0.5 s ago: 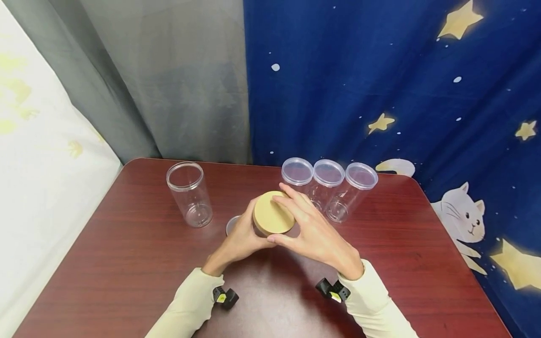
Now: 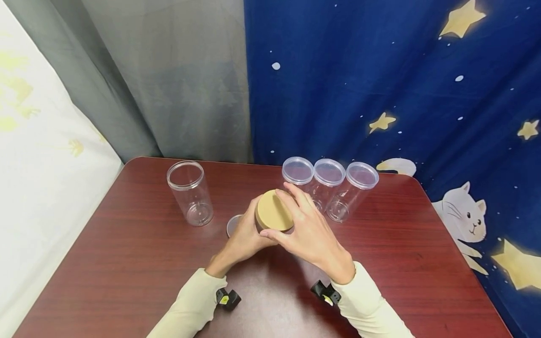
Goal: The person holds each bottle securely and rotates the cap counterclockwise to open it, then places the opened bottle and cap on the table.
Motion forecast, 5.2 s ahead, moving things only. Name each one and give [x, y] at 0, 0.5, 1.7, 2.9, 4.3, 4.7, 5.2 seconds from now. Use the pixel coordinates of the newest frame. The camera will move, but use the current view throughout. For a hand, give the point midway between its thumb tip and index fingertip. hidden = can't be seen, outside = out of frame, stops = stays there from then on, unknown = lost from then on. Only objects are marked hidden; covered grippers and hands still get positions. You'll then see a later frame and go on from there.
gold screw lid: [276, 210] [277, 212] [278, 216] [277, 213] [282, 219] stops
right hand: [264, 214] [264, 214] [268, 218] [264, 214] [270, 222] stops

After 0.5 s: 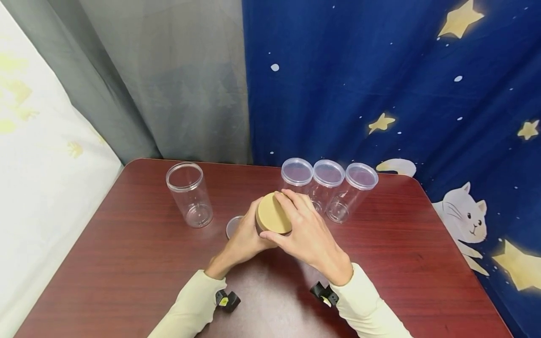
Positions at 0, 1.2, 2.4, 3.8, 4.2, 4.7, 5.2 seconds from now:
right hand: [263, 216] [267, 219] [263, 215] [269, 223] stops

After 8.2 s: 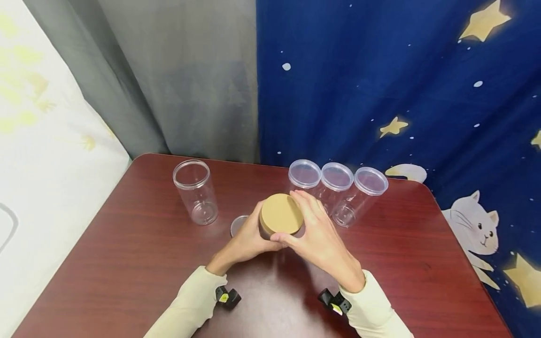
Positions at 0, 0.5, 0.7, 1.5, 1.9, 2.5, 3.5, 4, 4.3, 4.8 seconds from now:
gold screw lid: [281, 215] [281, 215] [282, 217] [289, 227] [287, 225] [286, 218] [288, 221] stops
left hand: [277, 222] [275, 221] [277, 223] [284, 231] [283, 229] [281, 225] [283, 228] stops
right hand: [277, 216] [274, 216] [277, 217] [283, 227] [282, 228] [274, 220] [276, 221] [278, 223] stops

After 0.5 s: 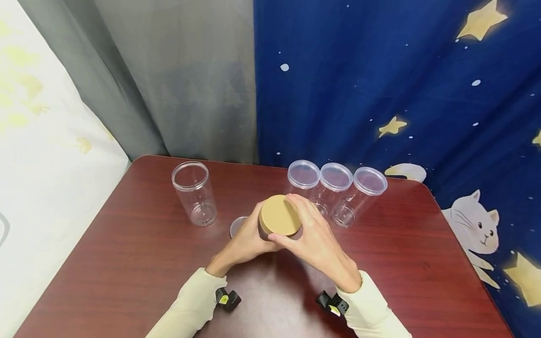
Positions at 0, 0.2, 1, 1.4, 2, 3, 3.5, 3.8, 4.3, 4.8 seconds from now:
gold screw lid: [281, 216] [281, 218] [289, 228] [286, 226] [285, 219] [287, 222] [287, 223] [288, 224] [290, 224] [295, 224]
left hand: [275, 222] [277, 224] [284, 232] [282, 229] [281, 226] [282, 228] stops
right hand: [273, 217] [276, 218] [283, 228] [281, 229] [273, 221] [275, 222] [277, 224] [277, 223] [281, 225] [284, 224]

